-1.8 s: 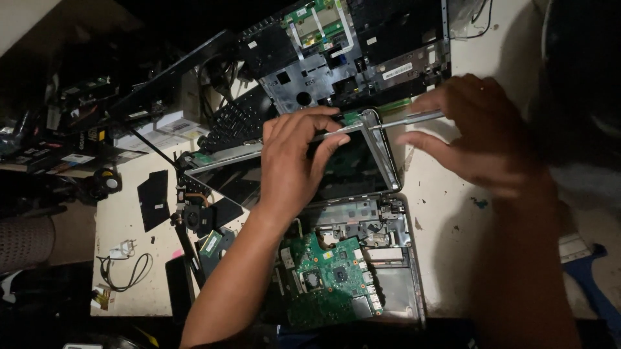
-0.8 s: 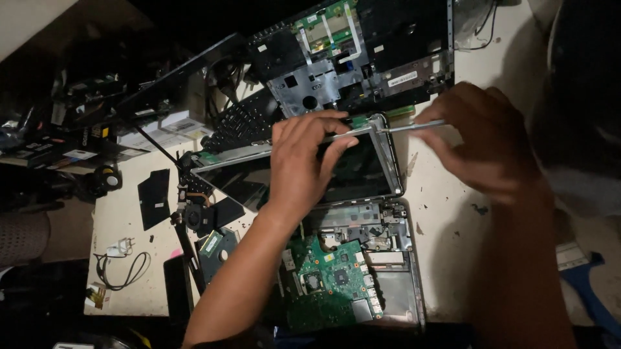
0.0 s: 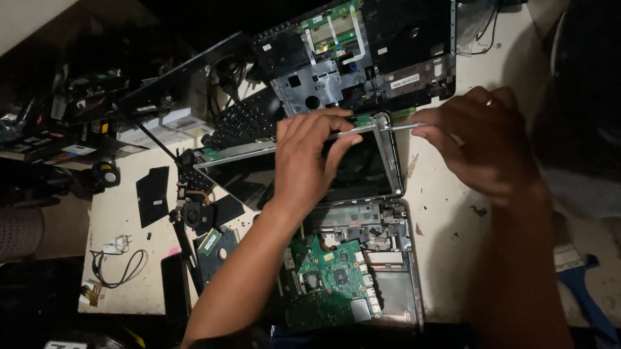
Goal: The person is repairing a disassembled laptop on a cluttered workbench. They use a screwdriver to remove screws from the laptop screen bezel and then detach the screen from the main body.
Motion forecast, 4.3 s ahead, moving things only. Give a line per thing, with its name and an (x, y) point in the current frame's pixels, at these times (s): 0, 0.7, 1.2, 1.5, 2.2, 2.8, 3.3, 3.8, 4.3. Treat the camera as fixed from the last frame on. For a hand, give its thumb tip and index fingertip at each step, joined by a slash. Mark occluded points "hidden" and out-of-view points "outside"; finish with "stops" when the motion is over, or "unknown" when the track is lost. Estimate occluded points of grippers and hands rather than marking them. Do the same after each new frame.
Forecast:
open laptop with exposed green motherboard: (328, 221) (329, 223) (313, 233) (319, 228) (312, 225) (312, 225) (312, 226) (314, 226) (318, 223)
slim silver screwdriver: (419, 126) (433, 104) (430, 165) (417, 204) (407, 206) stops
left hand: (360, 137)/(350, 129) (366, 138)/(353, 130) (350, 158)/(339, 148) (246, 202)/(239, 196) (241, 218)/(225, 194) (240, 221)/(226, 198) (237, 220)/(228, 197) (238, 209)/(229, 191) (243, 195)/(236, 184)
right hand: (420, 130)/(413, 124) (429, 111)/(431, 98) (402, 153)/(409, 146) (392, 191)/(400, 176) (390, 195)/(394, 186) stops

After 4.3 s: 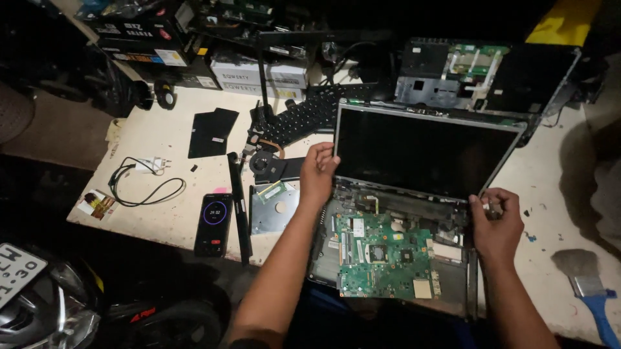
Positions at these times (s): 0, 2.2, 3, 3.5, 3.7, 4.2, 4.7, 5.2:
open laptop with exposed green motherboard: (404, 204) (369, 241) (374, 247) (385, 224) (386, 222) (396, 224) (400, 222) (385, 221)
slim silver screwdriver: (493, 209) (445, 187) (399, 154) (396, 137) (408, 141) (578, 270) (460, 287) (447, 284)
left hand: (338, 158)/(332, 147) (360, 345)/(355, 327) (370, 322)/(362, 316) (385, 287)/(379, 289) (388, 284)/(382, 289) (379, 309)/(369, 317) (373, 300)/(369, 290) (304, 224)/(269, 190)
right hand: (476, 198)/(487, 194) (436, 197)/(437, 167) (399, 161)/(393, 150) (398, 143)/(389, 131) (413, 147)/(402, 129) (554, 256)/(551, 246) (444, 285)/(440, 258) (441, 280)/(428, 258)

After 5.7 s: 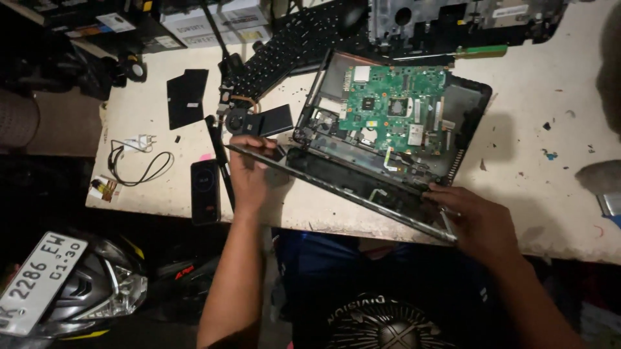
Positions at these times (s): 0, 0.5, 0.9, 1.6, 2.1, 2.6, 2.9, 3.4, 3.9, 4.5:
open laptop with exposed green motherboard: (371, 155) (388, 139) (390, 151) (395, 146) (373, 148) (373, 145) (371, 142) (378, 144) stops
slim silver screwdriver: (450, 211) (454, 205) (461, 216) (457, 208) (541, 176) (581, 176) (577, 174) (540, 224) (473, 317) (453, 266)
left hand: (264, 158)/(258, 146) (266, 130)/(258, 112) (267, 152)/(253, 117) (300, 167)/(247, 141) (330, 203)/(285, 175) (373, 225)/(370, 211) (380, 228)/(380, 225) (420, 243)/(426, 242) (443, 284)/(449, 275) (386, 242)/(388, 241)
right hand: (449, 215)/(428, 195) (428, 207)/(444, 206) (439, 218)/(436, 195) (457, 207)/(439, 203) (551, 178)/(535, 175) (572, 175)/(578, 163) (571, 175)/(579, 169) (526, 212)/(528, 209) (457, 292)/(445, 285) (445, 281)/(441, 240)

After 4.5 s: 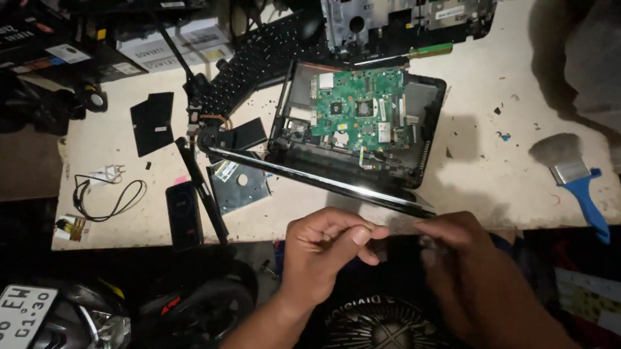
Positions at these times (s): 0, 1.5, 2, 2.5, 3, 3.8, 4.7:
open laptop with exposed green motherboard: (347, 145) (347, 145) (347, 145) (347, 145) (347, 145) (371, 152) (373, 148)
slim silver screwdriver: (432, 246) (399, 230) (428, 245) (425, 229) (464, 230) (461, 223) (467, 227)
left hand: (366, 232)/(369, 231) (372, 223)/(374, 218) (388, 221)/(387, 221) (395, 218)/(402, 213) (401, 218)/(401, 193) (423, 222)/(399, 221) (407, 198)/(442, 202)
right hand: (427, 261)/(417, 224) (422, 259)/(399, 222) (422, 253)/(412, 230) (438, 248)/(425, 224) (469, 246)/(461, 220) (472, 239)/(457, 215) (477, 239)/(460, 216)

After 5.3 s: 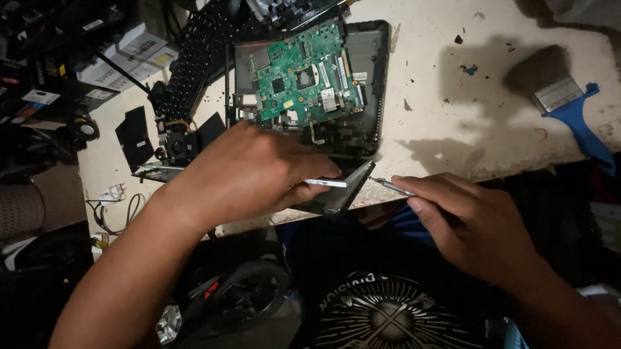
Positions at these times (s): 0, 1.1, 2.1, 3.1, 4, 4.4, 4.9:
open laptop with exposed green motherboard: (299, 126) (290, 139) (289, 140) (287, 141) (289, 135) (286, 137) (290, 134)
slim silver screwdriver: (400, 189) (392, 196) (386, 202) (379, 207) (375, 204) (377, 201) (380, 203)
left hand: (317, 195)/(334, 174) (309, 227)/(307, 219) (308, 214)/(322, 203) (317, 218)/(318, 216) (320, 220)/(319, 213) (297, 212)/(311, 204) (309, 213)/(333, 201)
right hand: (416, 202)/(395, 181) (402, 210)/(395, 179) (362, 203)/(359, 197) (356, 210)/(357, 198) (352, 214)/(345, 202) stops

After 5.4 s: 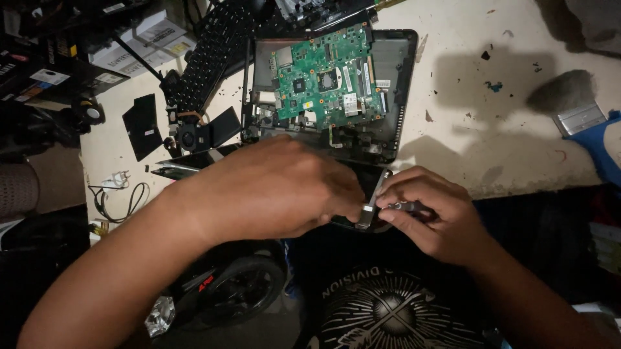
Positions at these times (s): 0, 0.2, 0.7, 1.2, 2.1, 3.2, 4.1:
open laptop with exposed green motherboard: (316, 134) (315, 135) (314, 134) (312, 134) (311, 134) (310, 136) (306, 141)
slim silver screwdriver: (409, 207) (413, 210) (408, 203) (399, 205) (394, 212) (396, 209) (412, 219)
left hand: (327, 200)/(351, 220) (332, 201)/(367, 221) (328, 198)/(341, 200) (339, 198)/(345, 192) (333, 201)/(340, 195) (328, 218)/(337, 209) (330, 217)/(344, 209)
right hand: (380, 213)/(382, 204) (380, 214)/(378, 206) (379, 214)/(374, 206) (383, 210)/(372, 207) (380, 209)/(365, 209) (386, 201)/(374, 204) (380, 212)/(379, 208)

